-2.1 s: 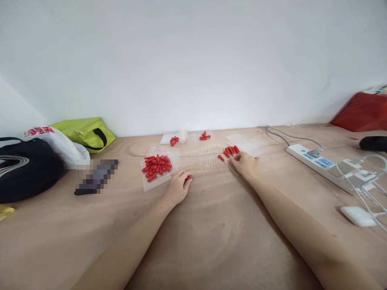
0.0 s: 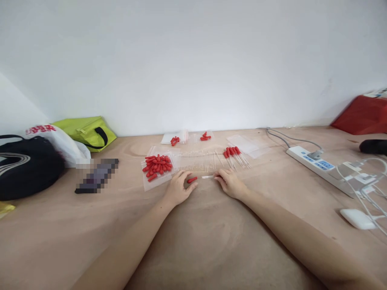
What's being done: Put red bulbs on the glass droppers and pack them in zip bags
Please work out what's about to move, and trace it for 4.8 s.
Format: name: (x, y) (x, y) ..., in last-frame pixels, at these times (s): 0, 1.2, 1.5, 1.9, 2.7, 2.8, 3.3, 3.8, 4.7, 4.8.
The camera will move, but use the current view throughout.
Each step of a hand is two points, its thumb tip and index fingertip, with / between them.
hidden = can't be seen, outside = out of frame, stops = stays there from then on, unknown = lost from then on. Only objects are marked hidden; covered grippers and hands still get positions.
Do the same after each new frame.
red rubber bulb: (192, 180) (195, 178) (196, 181) (196, 183) (194, 185) (194, 186) (196, 187) (198, 173) (222, 151) (222, 151)
glass dropper tube: (209, 177) (205, 178) (205, 180) (206, 183) (205, 184) (204, 185) (205, 187) (207, 175) (224, 158) (225, 159)
left hand: (193, 183)/(194, 178) (197, 180)/(198, 180) (198, 182)/(200, 183) (199, 184)/(201, 186) (201, 186)/(200, 187) (200, 187)/(200, 188) (201, 189)/(201, 189) (195, 181)/(196, 174) (194, 181)/(195, 182) (188, 175)/(188, 176)
right hand: (217, 178)/(215, 180) (213, 180)/(207, 178) (213, 181)/(206, 179) (212, 182)/(208, 182) (211, 184)/(208, 186) (211, 185)/(208, 187) (209, 186)/(207, 189) (212, 179)/(211, 180) (224, 158)/(224, 159) (223, 158)/(223, 159)

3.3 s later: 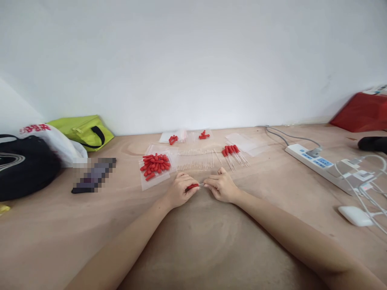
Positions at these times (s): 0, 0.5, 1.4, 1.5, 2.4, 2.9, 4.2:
red rubber bulb: (193, 186) (196, 171) (220, 150) stops
glass dropper tube: (203, 185) (205, 174) (223, 157) (223, 157) (224, 158) stops
red rubber bulb: hidden hidden hidden hidden hidden (155, 166) (197, 178)
glass dropper tube: hidden hidden hidden hidden (221, 166) (210, 175) (207, 177)
left hand: (199, 188)/(199, 188) (193, 180)/(194, 173) (192, 180)/(193, 181) (186, 173)/(186, 175) (159, 160)/(153, 160) (162, 162)/(160, 164) (195, 180)/(197, 179)
right hand: (207, 185)/(205, 187) (211, 178)/(209, 179) (222, 157)/(222, 157) (221, 157)/(222, 158) (225, 161)/(226, 162) (220, 175)/(221, 177) (211, 176)/(212, 178)

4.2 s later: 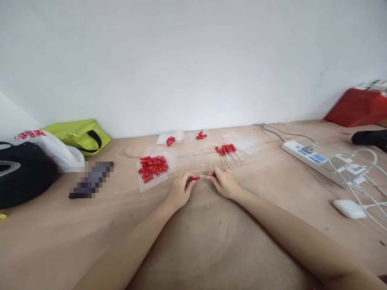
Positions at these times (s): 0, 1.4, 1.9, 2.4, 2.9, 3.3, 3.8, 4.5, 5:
red rubber bulb: (195, 178) (195, 185) (193, 188) (193, 185) (207, 153) (214, 149) stops
glass dropper tube: (206, 177) (203, 183) (203, 186) (202, 185) (214, 160) (218, 156) stops
left hand: (193, 181)/(196, 179) (198, 185)/(200, 186) (200, 188)/(199, 189) (199, 186)/(199, 185) (191, 180)/(189, 169) (192, 182)/(192, 177) (190, 180)/(191, 178) (155, 166)/(155, 165) (156, 164)/(158, 164)
right hand: (209, 176)/(210, 177) (207, 182)/(205, 184) (205, 185)/(204, 188) (203, 184)/(202, 187) (218, 164)/(218, 166) (219, 156)/(220, 157) (211, 157)/(214, 160) (214, 167)/(216, 169) (214, 172)/(217, 174)

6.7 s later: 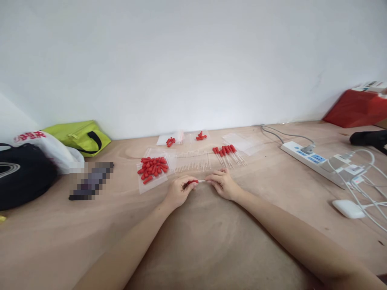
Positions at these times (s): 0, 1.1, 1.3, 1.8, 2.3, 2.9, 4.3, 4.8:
red rubber bulb: (193, 182) (193, 188) (194, 187) (208, 157) (215, 151) stops
glass dropper tube: (203, 181) (203, 186) (203, 186) (215, 164) (219, 160) stops
glass dropper tube: hidden hidden hidden hidden hidden (210, 163) (207, 172) (203, 176)
left hand: (196, 183)/(199, 183) (201, 188)/(200, 189) (201, 188)/(200, 189) (195, 184)/(194, 173) (197, 184)/(197, 183) (196, 184)/(195, 182) (186, 174)/(191, 172) (195, 179)/(197, 179)
right hand: (209, 181)/(205, 182) (206, 186)/(205, 190) (205, 185)/(205, 189) (216, 167)/(216, 169) (223, 155)/(226, 155) (213, 160)/(215, 162) (215, 174)/(217, 175) (211, 178)/(207, 178)

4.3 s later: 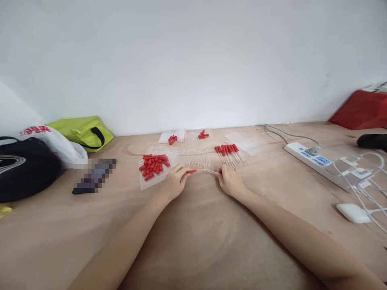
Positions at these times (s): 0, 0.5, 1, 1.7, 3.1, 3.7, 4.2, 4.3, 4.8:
red rubber bulb: (191, 172) (193, 177) (196, 179) (195, 181) (217, 149) stops
glass dropper tube: (209, 171) (205, 175) (205, 179) (204, 181) hidden hidden (221, 159) stops
red rubber bulb: hidden hidden hidden hidden hidden (166, 165) (180, 164) (187, 168) (195, 174)
glass dropper tube: hidden hidden hidden hidden hidden (208, 157) (209, 164) (208, 167) (205, 173)
left hand: (187, 172)/(192, 171) (196, 178)/(198, 177) (198, 180)/(201, 179) (200, 182)/(201, 183) (186, 173)/(188, 172) (169, 166)/(167, 165) (175, 165)/(176, 162) (184, 169)/(187, 164) (195, 176)/(199, 175)
right hand: (217, 173)/(218, 174) (212, 177)/(208, 177) (211, 179)/(207, 180) (208, 180)/(206, 182) (211, 155)/(213, 157) (210, 156)/(212, 159) (216, 170)/(213, 167) (214, 172)/(209, 168) (212, 175)/(206, 172)

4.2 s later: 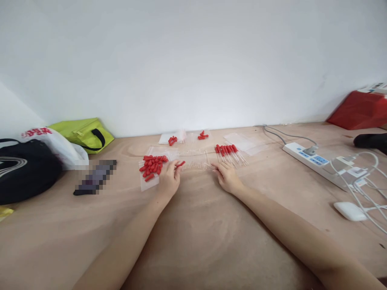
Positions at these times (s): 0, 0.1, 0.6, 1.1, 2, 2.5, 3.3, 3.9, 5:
red rubber bulb: (180, 164) (187, 168) (196, 175) (197, 177) (196, 181) (197, 183) (197, 183) (196, 180) (216, 149)
glass dropper tube: (209, 164) (208, 167) (205, 173) (205, 177) (206, 180) (206, 183) (205, 181) (204, 179) hidden
left hand: (176, 166)/(177, 162) (184, 169)/(187, 165) (195, 177)/(199, 175) (197, 179)/(200, 179) (199, 181)/(199, 182) (201, 183)/(201, 184) (201, 183)/(202, 183) (199, 180)/(200, 179) (196, 181)/(197, 177)
right hand: (216, 170)/(213, 168) (214, 172)/(209, 169) (212, 175)/(206, 173) (211, 177)/(206, 176) (211, 180)/(207, 181) (209, 181)/(207, 183) (209, 180)/(208, 181) (207, 180)/(206, 180) (211, 156)/(213, 159)

